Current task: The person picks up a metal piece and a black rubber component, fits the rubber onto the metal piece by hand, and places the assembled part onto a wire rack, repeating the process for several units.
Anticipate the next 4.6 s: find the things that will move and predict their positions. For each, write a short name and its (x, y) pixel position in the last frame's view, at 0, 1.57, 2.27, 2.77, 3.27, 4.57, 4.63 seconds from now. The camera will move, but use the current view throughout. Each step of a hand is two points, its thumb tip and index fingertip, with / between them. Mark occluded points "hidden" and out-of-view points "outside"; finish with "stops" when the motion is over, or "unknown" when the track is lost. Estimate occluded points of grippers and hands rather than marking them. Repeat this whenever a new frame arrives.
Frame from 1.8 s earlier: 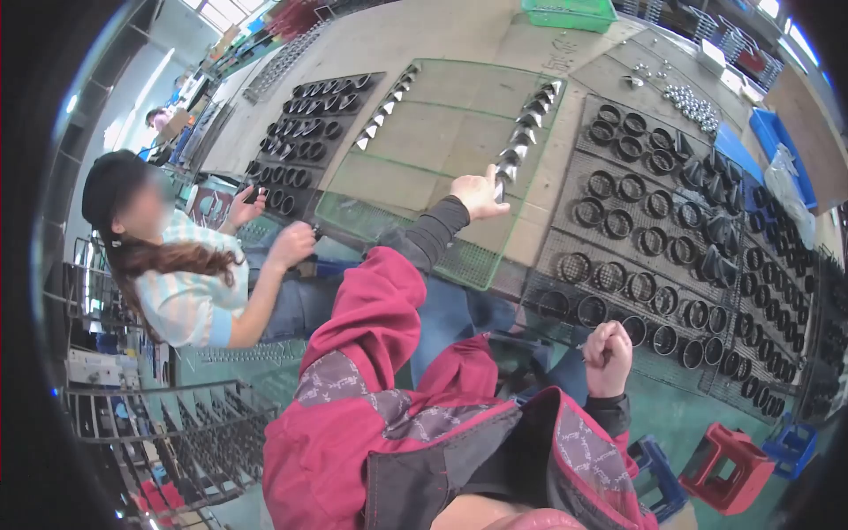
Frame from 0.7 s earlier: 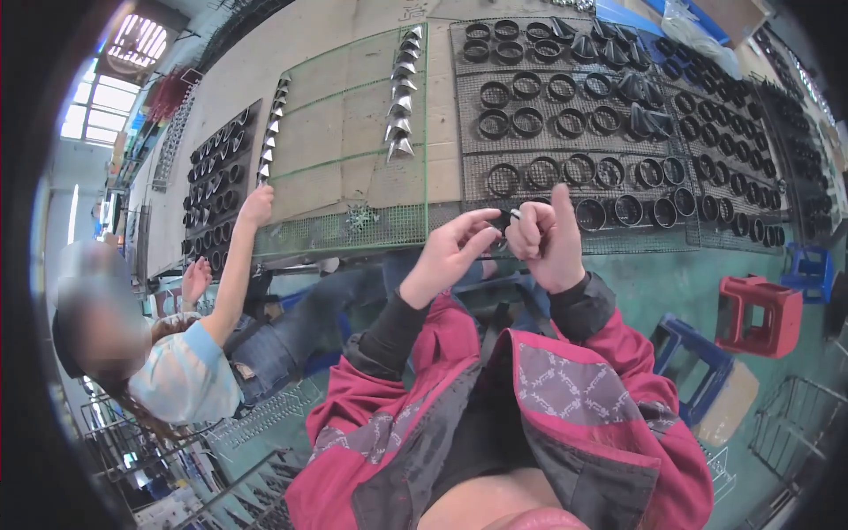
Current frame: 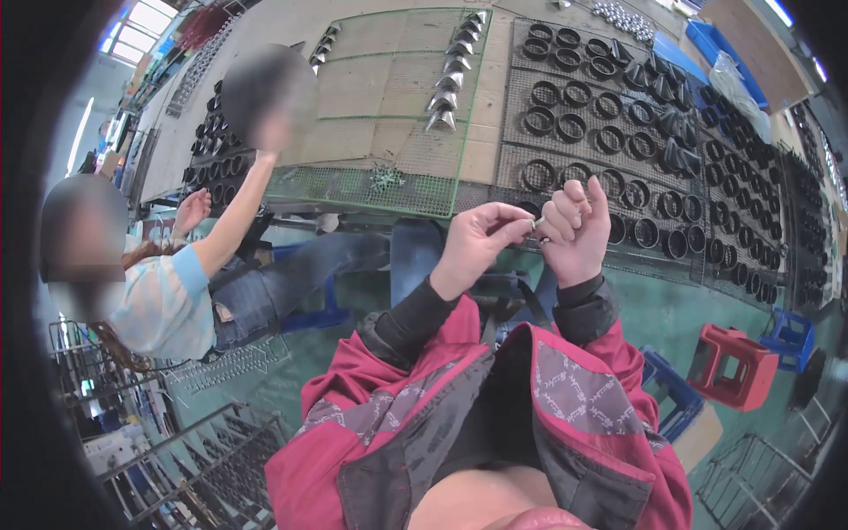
bunch of small metal screws: (537, 225) hidden hidden hidden (647, 190) hidden hidden
left hand: (529, 220)/(530, 219) (477, 272)/(486, 251) (490, 249)/(500, 246) (560, 256)/(573, 206) (613, 204)/(605, 172) (526, 237)/(534, 217) (526, 244)/(530, 219)
right hand: (590, 179)/(580, 203) (494, 213)/(489, 210) (500, 223)/(482, 218) (577, 204)/(567, 202) (622, 179)/(609, 184) (544, 206)/(544, 231) (539, 208)/(540, 233)

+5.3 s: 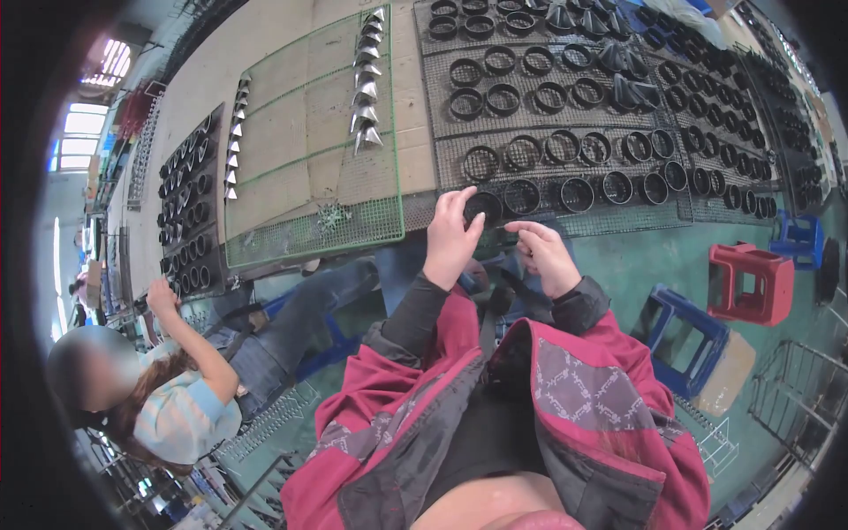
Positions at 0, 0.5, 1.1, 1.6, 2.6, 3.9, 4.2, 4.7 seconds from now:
shiny metal cone piece: outside outside outside outside outside (507, 194) (478, 241) (449, 265)
black ring holder: (484, 208) (491, 179) stops
black ring holder: (522, 197) (538, 170) stops
bunch of small metal screws: hidden hidden (491, 226) (436, 207) (420, 214) stops
left hand: (476, 214)/(470, 191) (465, 166)/(472, 162) (488, 228)/(490, 205) (433, 209)/(435, 205) (468, 20)/(452, 29) (537, 172)/(523, 165) (462, 293)/(503, 268) (424, 334)/(468, 279)
right hand: (521, 235)/(506, 228) (533, 207)/(520, 201) (503, 189)/(472, 201) (495, 199)/(482, 195) (595, 159)/(598, 197) (538, 188)/(545, 181) (486, 244)/(498, 261) (451, 262)/(438, 255)

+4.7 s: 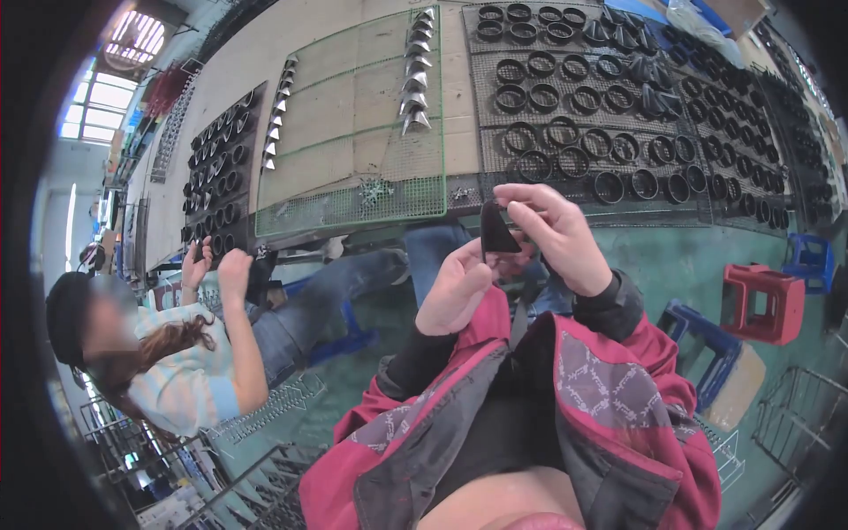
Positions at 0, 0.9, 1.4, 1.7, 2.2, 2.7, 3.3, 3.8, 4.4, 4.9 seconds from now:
shiny metal cone piece: (497, 231) (521, 210) (503, 210) (489, 214) (467, 214) (442, 198) (449, 205) (446, 197) (377, 175) (377, 193)
left hand: (485, 269)/(519, 235) (516, 254)/(527, 242) (514, 249)/(508, 222) (505, 255)/(492, 219) (489, 245)/(477, 215) (467, 236)/(462, 204) (473, 244)/(459, 211) (470, 234)/(451, 202) (377, 209)/(415, 190) (374, 219)/(417, 201)
right hand: (510, 210)/(497, 205) (519, 200)/(513, 207) (510, 193)/(501, 193) (501, 198)/(495, 201) (480, 193)/(473, 196) (476, 193)/(474, 197) (457, 190)/(454, 193) (470, 190)/(467, 194) (477, 178)/(476, 182) (467, 188)/(470, 188)

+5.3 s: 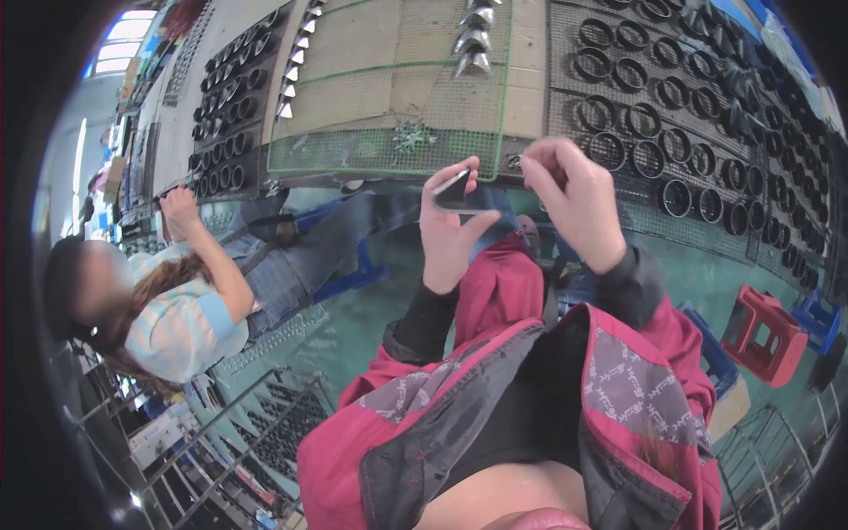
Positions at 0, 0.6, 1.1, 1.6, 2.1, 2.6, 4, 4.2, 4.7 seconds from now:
shiny metal cone piece: (454, 193) (469, 214) (468, 224) (469, 218) (481, 225) (469, 232) (456, 97) (435, 75) (435, 75)
left hand: (492, 208)/(460, 166) (508, 203)/(466, 188) (501, 212)/(468, 198) (506, 204)/(475, 198) (507, 205)/(493, 200) (507, 216)/(478, 196) (498, 89)/(451, 94) (510, 92)/(458, 94) (705, 27)/(694, 9)
right hand: (524, 170)/(529, 172) (490, 236)/(478, 251) (486, 247)/(487, 273) (491, 242)/(486, 258) (516, 246)/(521, 258) (567, 190)/(567, 199) (614, 201)/(608, 182) (650, 210)/(646, 192) (707, 187)/(713, 199)

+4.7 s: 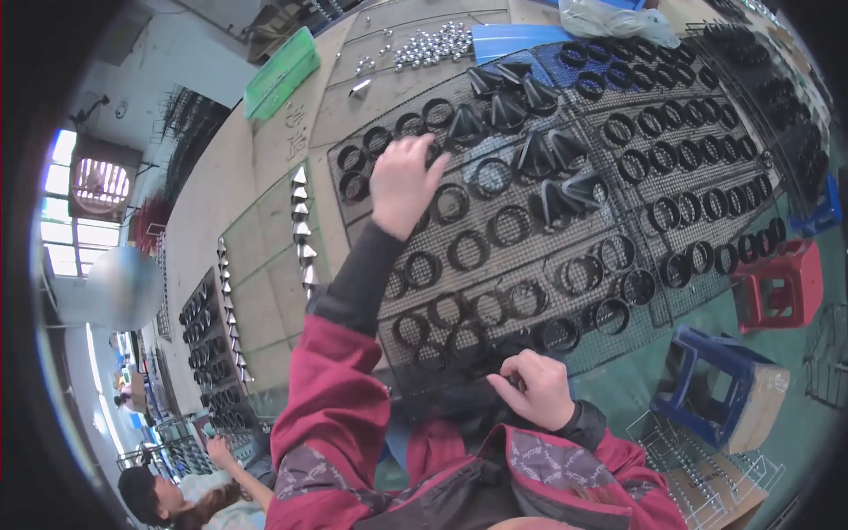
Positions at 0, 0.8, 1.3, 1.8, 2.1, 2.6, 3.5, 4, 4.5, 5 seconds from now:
shiny metal cone piece: (464, 126) (466, 104) (457, 422) (403, 485) (381, 476) (383, 469) (389, 465) (375, 453) (300, 448) (319, 440)
left hand: (441, 159)/(425, 144) (457, 107)/(450, 100) (441, 435)/(429, 424) (389, 493)/(431, 460) (396, 501)/(413, 477) (388, 494)/(403, 464) (398, 496)/(403, 458) (393, 473)/(381, 446) (309, 471)/(315, 436) (338, 453)/(323, 432)
right hand: (493, 374)/(509, 378) (544, 355)/(540, 351) (466, 428)/(475, 411) (398, 486)/(403, 470) (393, 465)/(389, 459) (373, 466)/(377, 464) (383, 459)/(381, 456) (389, 452)/(387, 453) (377, 404)/(373, 407) (379, 400)/(382, 397)

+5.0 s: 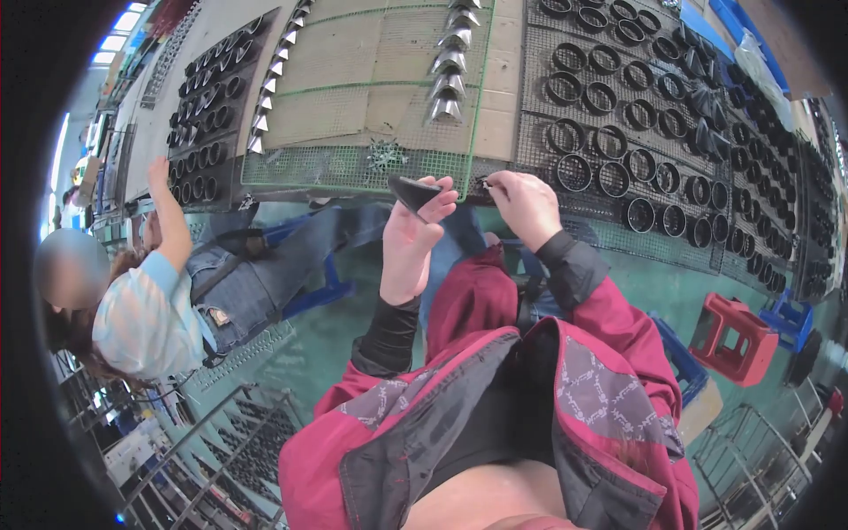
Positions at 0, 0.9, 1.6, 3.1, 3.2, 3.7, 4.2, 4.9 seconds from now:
shiny metal cone piece: (413, 195) (468, 244) (485, 256) (488, 246) (491, 245) (444, 242) (432, 144) (446, 153)
left hand: (443, 222)/(433, 183) (493, 216)/(461, 216) (510, 228)/(492, 249) (510, 226)/(488, 228) (507, 229)/(488, 228) (474, 228)/(443, 199) (447, 167)/(414, 150) (478, 150)/(433, 126)
right hand: (493, 187)/(494, 187) (484, 281)/(470, 289) (486, 288)/(483, 307) (506, 272)/(508, 286) (515, 263)/(519, 276) (540, 198)/(542, 205) (491, 189)/(493, 185) (598, 215)/(595, 211)

